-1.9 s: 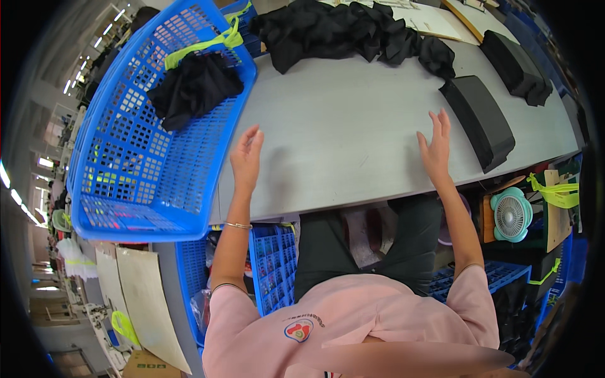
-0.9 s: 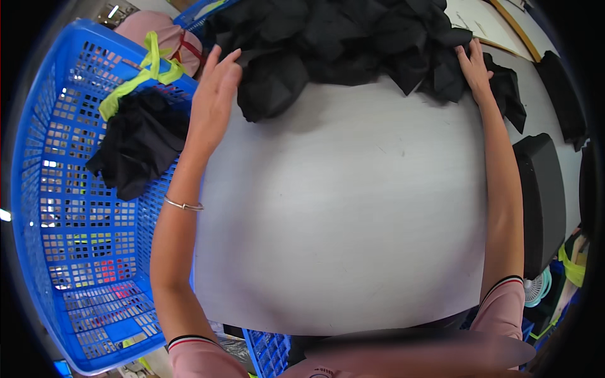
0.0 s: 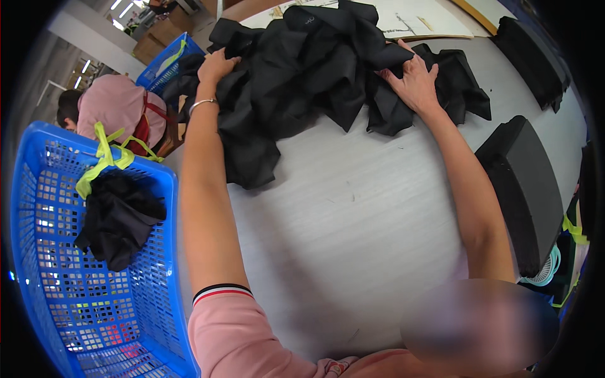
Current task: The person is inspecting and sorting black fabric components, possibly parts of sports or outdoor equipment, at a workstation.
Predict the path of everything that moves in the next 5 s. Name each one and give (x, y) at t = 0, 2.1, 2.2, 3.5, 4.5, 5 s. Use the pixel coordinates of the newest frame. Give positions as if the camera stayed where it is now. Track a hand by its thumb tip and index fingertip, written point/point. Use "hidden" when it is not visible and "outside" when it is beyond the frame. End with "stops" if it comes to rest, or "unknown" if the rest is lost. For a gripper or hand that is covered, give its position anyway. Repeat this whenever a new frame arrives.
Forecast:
pile of black fabric covers: (302, 71) (266, 276) (261, 278) (217, 288) outside outside
black fabric cover with loop: (458, 83) (458, 83) (458, 83) (458, 83) (368, 266) (419, 244)
black fabric piece: hidden (317, 326) (318, 323) (267, 276) hidden hidden
left hand: (240, 59)/(224, 49) (320, 343)/(317, 340) (324, 340)/(320, 337) (336, 320)/(333, 319) outside (440, 372)/(443, 370)
right hand: (377, 71)/(394, 61) (260, 314)/(262, 300) (260, 315)/(262, 301) (266, 344)/(278, 338) outside outside

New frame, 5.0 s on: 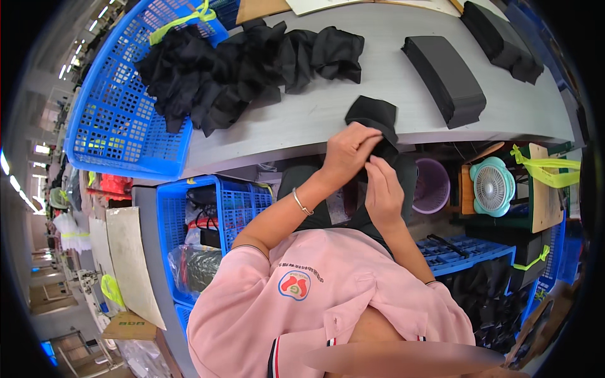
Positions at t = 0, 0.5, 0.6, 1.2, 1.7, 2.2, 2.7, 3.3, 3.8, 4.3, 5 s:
black fabric cover with loop: (376, 123) (388, 156) (382, 162) (380, 151) (344, 141) (344, 190) (350, 203) (333, 153) (319, 175) (321, 173) (323, 139)
left hand: (376, 141)/(377, 135) (388, 220)/(389, 217) (381, 231)/(382, 227) (356, 133)/(357, 136) (328, 99)/(330, 101) (323, 131)/(331, 141) (347, 189)/(363, 186) (322, 156)/(334, 147) (309, 173)/(321, 162) (311, 170)/(325, 160) (305, 150)/(315, 138)
right hand: (369, 167)/(375, 155) (368, 153)/(367, 150) (364, 144)/(363, 140) (352, 143)/(352, 130) (374, 198)/(386, 183) (369, 163)/(363, 154) (323, 187)/(323, 188) (315, 220)/(312, 219) (361, 155)/(368, 145) (379, 130)/(368, 125) (368, 155)/(371, 154)

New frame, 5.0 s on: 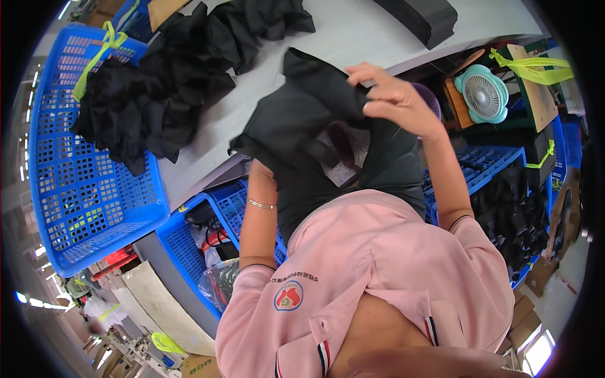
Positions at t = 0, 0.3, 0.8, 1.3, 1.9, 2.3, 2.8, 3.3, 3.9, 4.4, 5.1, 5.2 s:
black fabric cover with loop: (301, 109) (306, 41) (341, 43) (338, 28) (344, 24) (344, 24) (344, 24) (344, 24) (362, 30) (373, 61) (390, 76) (386, 79)
dark gray foam insert: hidden hidden hidden hidden outside outside (383, 122) (360, 126) (370, 100) (381, 132) (387, 134) (383, 137)
left hand: (285, 127)/(289, 110) (290, 99)/(296, 90) (315, 64)/(314, 49) (333, 67)/(325, 58) (311, 61)/(287, 46) (351, 89)/(347, 75) (361, 118)/(399, 101) (366, 113)/(362, 96) (351, 78)/(363, 65) (366, 126)/(344, 84) (369, 127)/(381, 96) (366, 130)/(375, 99)
right hand: (362, 108)/(363, 106) (357, 12)/(361, 0) (353, 83)/(350, 75) (348, 65)/(346, 58) (412, 5)/outside (423, 17)/(431, 20) (403, 166)/(397, 169) (385, 154)/(381, 135) (374, 87)/(373, 75) (390, 84)/(383, 74) (398, 90)/(390, 82) (395, 90)/(387, 82)

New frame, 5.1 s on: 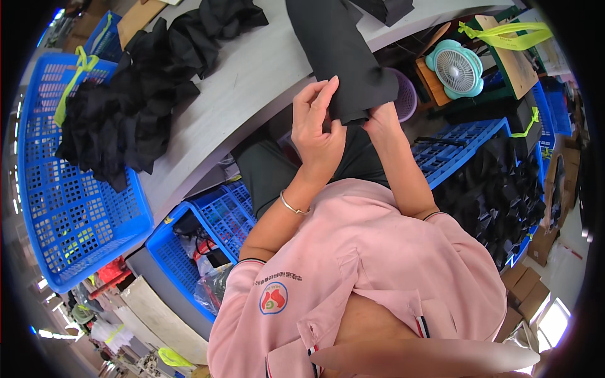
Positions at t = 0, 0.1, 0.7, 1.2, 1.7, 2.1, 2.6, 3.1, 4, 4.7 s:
black fabric cover with loop: (342, 57) (339, 61) (323, 63) (318, 59) (313, 59) (293, 56) (299, 49) (316, 72) (395, 144) (458, 192)
dark gray foam insert: (353, 118) (348, 121) (331, 125) hidden hidden hidden hidden hidden hidden hidden
left hand: (330, 112)/(334, 78) (328, 116)/(329, 82) (310, 121)/(302, 86) (309, 128)/(295, 91) (303, 125)/(288, 96) (282, 117)/(285, 103) (312, 113)/(317, 109) (298, 126)/(303, 107) (318, 113)/(331, 109) (298, 148)/(303, 146)
right hand: (357, 72)/(350, 65) (354, 72)/(347, 66) (332, 72)/(331, 64) (329, 71)/(329, 63) (306, 83)/(311, 65) (300, 102)/(299, 87) (297, 111)/(290, 92) (311, 133)/(313, 122) (406, 132)/(396, 125) (448, 197)/(466, 195)

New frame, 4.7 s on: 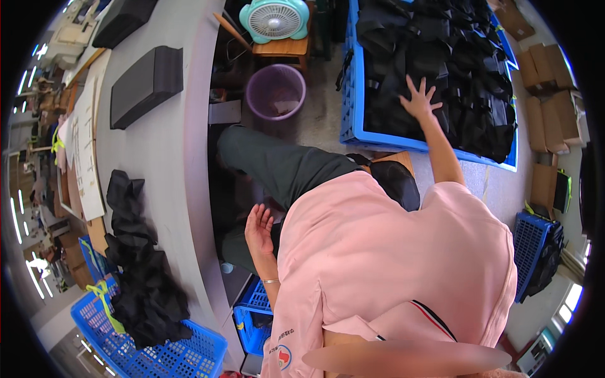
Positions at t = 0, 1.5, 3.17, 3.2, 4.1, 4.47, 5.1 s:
black fabric cover with loop: (126, 196) (155, 186) (207, 182) (208, 181) (191, 187) (187, 179) (194, 223)
left hand: (251, 213)/(256, 206) (169, 207)/(170, 203) (194, 209)/(193, 208) (194, 210)/(195, 208) (206, 217)/(180, 223) (213, 200)/(208, 197) (162, 232)/(171, 226)
right hand: (399, 98)/(410, 76) (196, 191)/(174, 184) (220, 185)/(205, 182) (222, 182)/(207, 178) (192, 198)/(183, 199) (182, 185)/(174, 178) (229, 179)/(232, 171)

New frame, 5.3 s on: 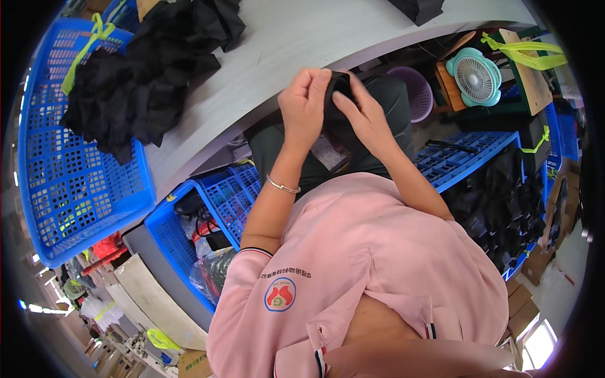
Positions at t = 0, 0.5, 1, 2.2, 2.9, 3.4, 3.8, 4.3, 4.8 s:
black fabric cover with loop: (338, 99) (345, 149) (333, 122) (287, 135) (305, 129) (280, 43) (295, 23) (301, 31) (311, 27)
left hand: (314, 70)/(320, 79) (313, 111)/(330, 111) (354, 99)/(339, 65) (309, 113)/(308, 90) (323, 102)/(323, 88) (276, 90)/(277, 78) (249, 45)/(250, 40) (315, 41)/(323, 40) (281, 47)/(277, 33)
right hand: (344, 94)/(344, 78) (331, 87)/(326, 99) (313, 139)/(311, 139) (325, 109)/(332, 120) (336, 116)/(328, 99) (322, 8)/outside (331, 41)/(332, 33) (331, 48)/(328, 33) (343, 48)/(345, 33)

